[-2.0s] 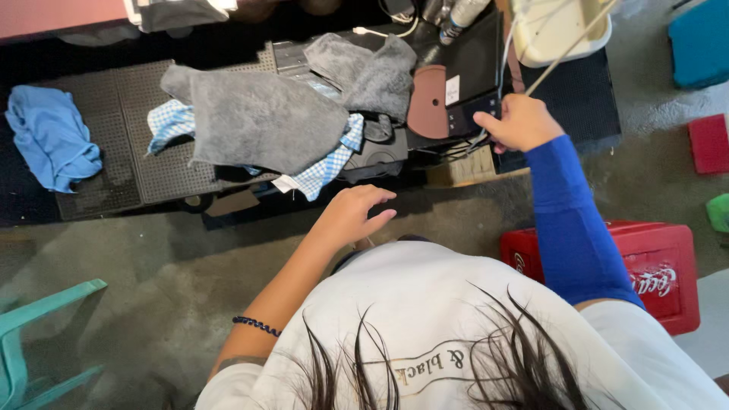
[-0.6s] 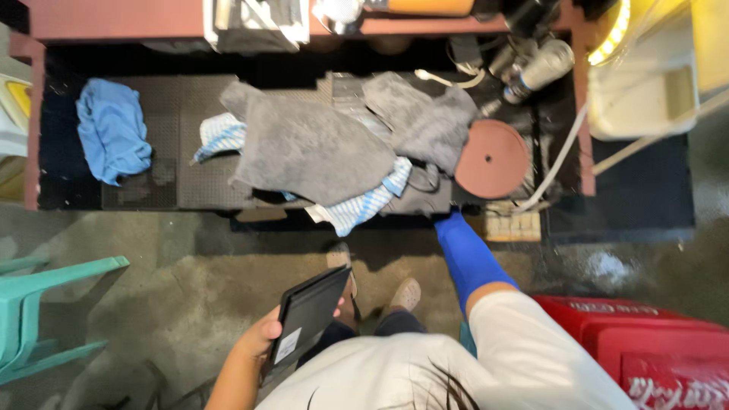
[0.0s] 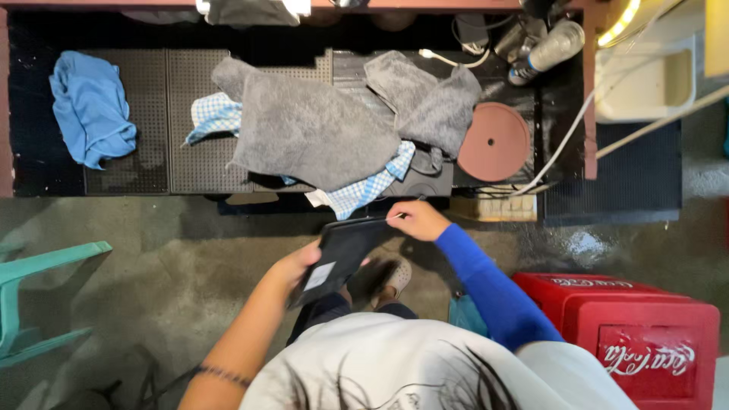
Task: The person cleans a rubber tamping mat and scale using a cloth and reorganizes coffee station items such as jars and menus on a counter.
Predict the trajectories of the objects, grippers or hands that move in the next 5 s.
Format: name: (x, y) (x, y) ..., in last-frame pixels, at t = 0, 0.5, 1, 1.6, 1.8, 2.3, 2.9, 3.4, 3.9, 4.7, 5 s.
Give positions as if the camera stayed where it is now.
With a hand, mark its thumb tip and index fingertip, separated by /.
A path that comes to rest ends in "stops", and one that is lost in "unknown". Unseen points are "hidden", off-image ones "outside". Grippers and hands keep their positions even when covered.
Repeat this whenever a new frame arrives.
black digital scale: (339, 257) (440, 283) (468, 269) (435, 250) (421, 265) (298, 295) (163, 269) (154, 240) (321, 217) outside (570, 162)
white charging cable with teal end: hidden (460, 221) (510, 280) (560, 320) outside outside outside (154, 398) (386, 186) (617, 177) (709, 173)
gray towel: (308, 128) (308, 128) (308, 128) (308, 128) (308, 128) (308, 128) (308, 128) (308, 128) (308, 128) (290, 120) (184, 85)
gray towel: (427, 102) (427, 102) (427, 102) (427, 102) (427, 102) (427, 102) (427, 102) (427, 102) (427, 102) (419, 103) (303, 102)
blue and white checkered cloth: (362, 189) (362, 189) (362, 189) (362, 189) (362, 189) (362, 189) (362, 189) (362, 189) (362, 189) (362, 173) (211, 139)
left hand: (313, 253)/(357, 233) (421, 260)/(463, 263) (428, 225)/(479, 238) (397, 210)/(445, 219) (367, 229)/(427, 215) (230, 233)/(363, 251) (85, 185)/(252, 226) (29, 198)/(199, 160) (256, 171)/(332, 160) (376, 144)/(393, 128) (147, 116)/(142, 96)
right hand: (394, 223)/(394, 221) (482, 232)/(486, 220) (510, 272)/(504, 268) (711, 312)/(688, 323) (623, 285)/(596, 284) (429, 276)/(436, 270) (268, 238)/(286, 244) (283, 214)/(284, 196) (397, 280)/(366, 254) (694, 344)/(675, 315) (586, 236)/(561, 209)

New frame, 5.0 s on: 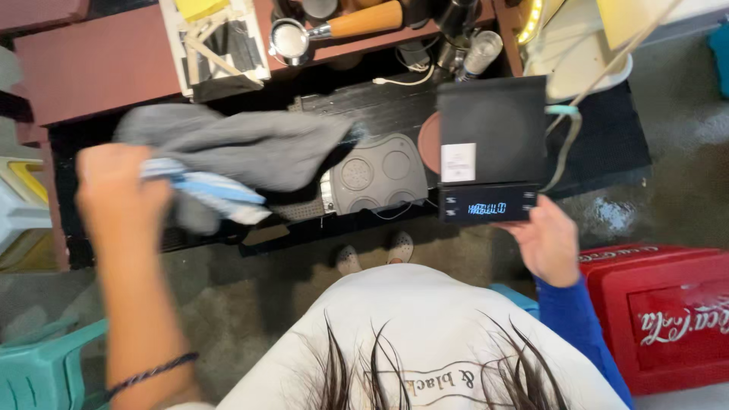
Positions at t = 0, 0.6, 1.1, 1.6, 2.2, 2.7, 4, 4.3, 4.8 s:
black digital scale: (491, 149) (427, 143) (451, 140) stops
white charging cable with teal end: (569, 139) (491, 137) (504, 135) stops
gray towel: (182, 154) (106, 236) (114, 241) (132, 210) (136, 151) (164, 171) (175, 191) (182, 172) (170, 188)
gray towel: (279, 146) (111, 153) (104, 157) (133, 159) (191, 190) (353, 145) (330, 179) (398, 247) (214, 257)
blue and white checkered cloth: (211, 191) (180, 181) (124, 195) (149, 175) (91, 213) (146, 210) (132, 137) (143, 129) (134, 126)
left hand: (158, 184)/(151, 170) (191, 183)/(168, 172) (255, 204)/(222, 172) (135, 201)/(112, 185) (149, 174)/(141, 163) (222, 198)/(210, 170) (207, 180)/(156, 150) (158, 185)/(119, 155) (192, 258)/(147, 201)
right hand: (537, 207)/(513, 188) (467, 174)/(451, 171) (489, 170)/(475, 165) (459, 202)/(463, 194) (241, 213)/(223, 163) (427, 138)/(420, 114) (341, 146)/(341, 133) (380, 262)/(398, 234) (130, 203)/(125, 171)

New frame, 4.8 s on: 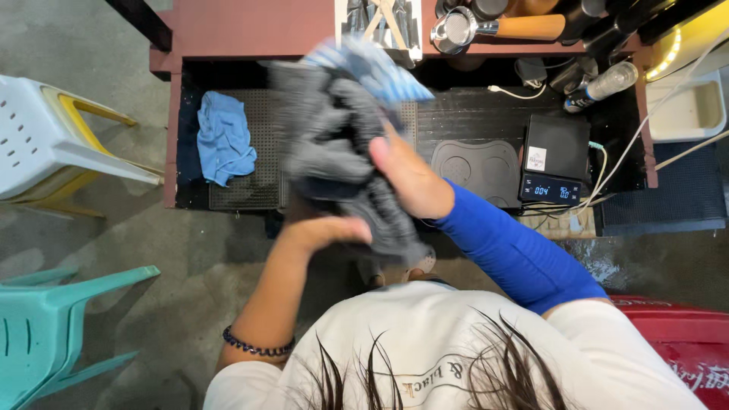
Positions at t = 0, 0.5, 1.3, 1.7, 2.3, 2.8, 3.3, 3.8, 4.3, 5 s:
gray towel: (336, 142) outside (234, 21) (234, 21) (234, 21) hidden hidden hidden hidden hidden
gray towel: (382, 216) outside (301, 19) (301, 19) (301, 19) hidden hidden hidden hidden hidden
blue and white checkered cloth: (370, 71) outside (254, 48) (254, 48) (254, 48) hidden hidden hidden hidden hidden
blue cloth: (224, 138) (263, 146) (305, 155) (490, 191) (514, 243) (534, 259) (396, 234) (346, 284) (339, 290) (360, 296)
dark rubber tamping mat: (478, 172) (478, 172) (478, 172) (478, 172) (509, 160) (539, 202) (494, 324) outside outside outside
left hand: (354, 214)/(322, 149) (298, 8)/outside (298, 158)/(296, 145) (417, 232)/(417, 233) (463, 202)/(467, 210) (435, 229)/(424, 209) (394, 292)/(385, 262) (341, 328)/(340, 299) (333, 330)/(333, 313) (339, 336)/(339, 310)
right hand: (373, 140)/(338, 112) (415, 232)/(401, 192) (393, 192)/(380, 173) (518, 168)/(489, 160) (510, 230)/(516, 197) (530, 239)/(511, 240) (400, 254)/(400, 237) (356, 315)/(350, 300) (350, 322)/(334, 303) (368, 310)/(349, 298)

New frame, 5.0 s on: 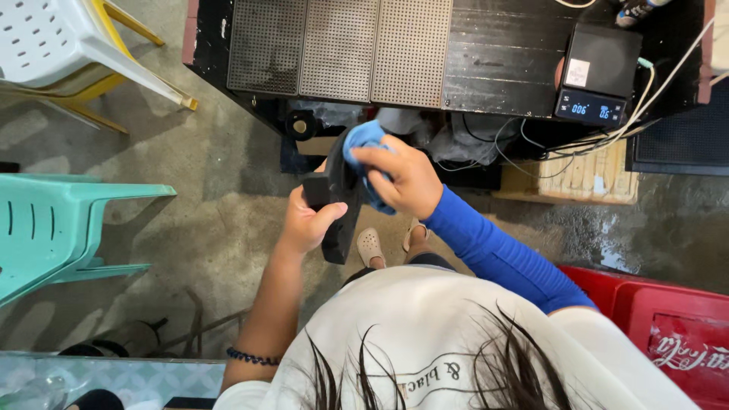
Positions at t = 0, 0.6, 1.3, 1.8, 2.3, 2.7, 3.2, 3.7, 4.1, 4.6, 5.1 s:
blue cloth: (368, 159) (387, 140) (439, 177) (461, 175) (462, 166) (446, 166) (440, 146) (454, 141) (453, 146) (457, 158) (458, 164)
dark rubber tamping mat: (339, 196) (353, 217) (345, 204) (388, 176) (405, 150) (444, 139) (459, 144) (504, 133) (542, 128) (507, 139) (483, 134)
left hand: (342, 207)/(344, 180) (350, 212)/(351, 204) (331, 195)/(331, 190) (354, 173)/(356, 160) (366, 160)/(368, 153) (385, 171)/(394, 139) (405, 186)/(417, 160) (413, 188)/(411, 178) (420, 190)/(417, 188) (428, 186)/(436, 134) (413, 173)/(414, 136)
right hand: (374, 173)/(357, 152) (390, 163)/(377, 147) (447, 179)/(447, 154) (479, 160)/(468, 155) (473, 185)/(479, 178) (492, 132)/(474, 125) (447, 156)/(434, 146) (466, 141)/(450, 125) (459, 129)/(449, 127) (465, 126)/(459, 127) (463, 166)/(455, 161)

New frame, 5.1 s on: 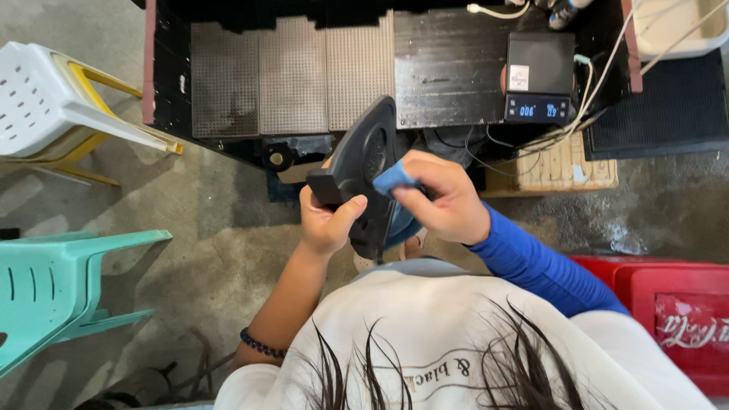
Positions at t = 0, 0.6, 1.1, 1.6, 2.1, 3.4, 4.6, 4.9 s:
blue cloth: (395, 188) (382, 192) (379, 189) (376, 208) (352, 201) (368, 198) (388, 205) (367, 213)
dark rubber tamping mat: (364, 177) (373, 181) (373, 173) (340, 156) (338, 159) (349, 175) (301, 145) (313, 141)
left hand: (360, 200)/(357, 165) (371, 212)/(375, 174) (376, 210)/(377, 170) (350, 204)/(323, 150) (298, 189)/(326, 201) (292, 157)/(327, 137) (264, 221)/(268, 178) (266, 187)/(294, 197)
right hand: (401, 189)/(392, 185) (391, 206)/(380, 200) (387, 203)/(376, 199) (372, 206)/(371, 213) (367, 218)/(351, 204) (384, 212)/(368, 203) (382, 210)/(379, 215) (392, 227)/(374, 217)

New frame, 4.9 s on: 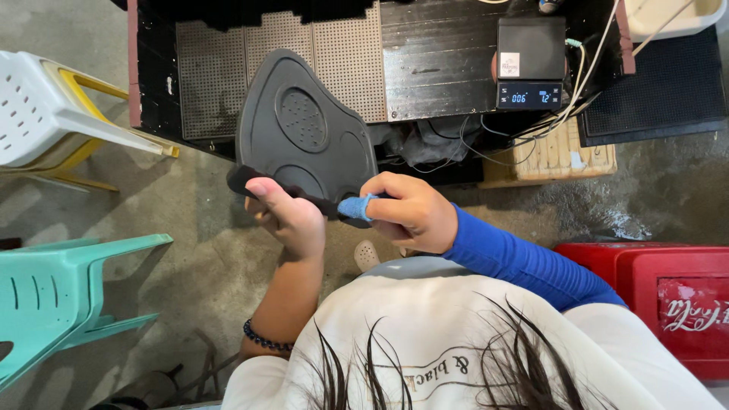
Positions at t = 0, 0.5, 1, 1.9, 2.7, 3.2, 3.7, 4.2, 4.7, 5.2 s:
blue cloth: (357, 207) (357, 200) (368, 195) (384, 207) (358, 218) (365, 216) (385, 198) (378, 186) (371, 152) (368, 181)
dark rubber tamping mat: (302, 137) (289, 131) (303, 144) (305, 152) (317, 150) (296, 146) (318, 153) (352, 161) (352, 163) (346, 188)
left hand: (255, 184)/(285, 193) (239, 178)/(273, 161) (219, 162)/(268, 114) (208, 136)/(254, 100) (220, 131)/(265, 97) (200, 136)/(244, 99) (219, 142)/(258, 108) (273, 161)/(312, 124) (318, 185)/(336, 183) (301, 143)/(315, 178)
right hand: (383, 220)/(363, 211) (373, 224)/(351, 205) (382, 216)/(357, 191) (397, 213)/(382, 203) (381, 237)/(359, 227) (389, 234)/(372, 225) (393, 224)/(367, 205) (388, 207)/(366, 185) (382, 180)/(358, 148) (390, 187)/(364, 181)

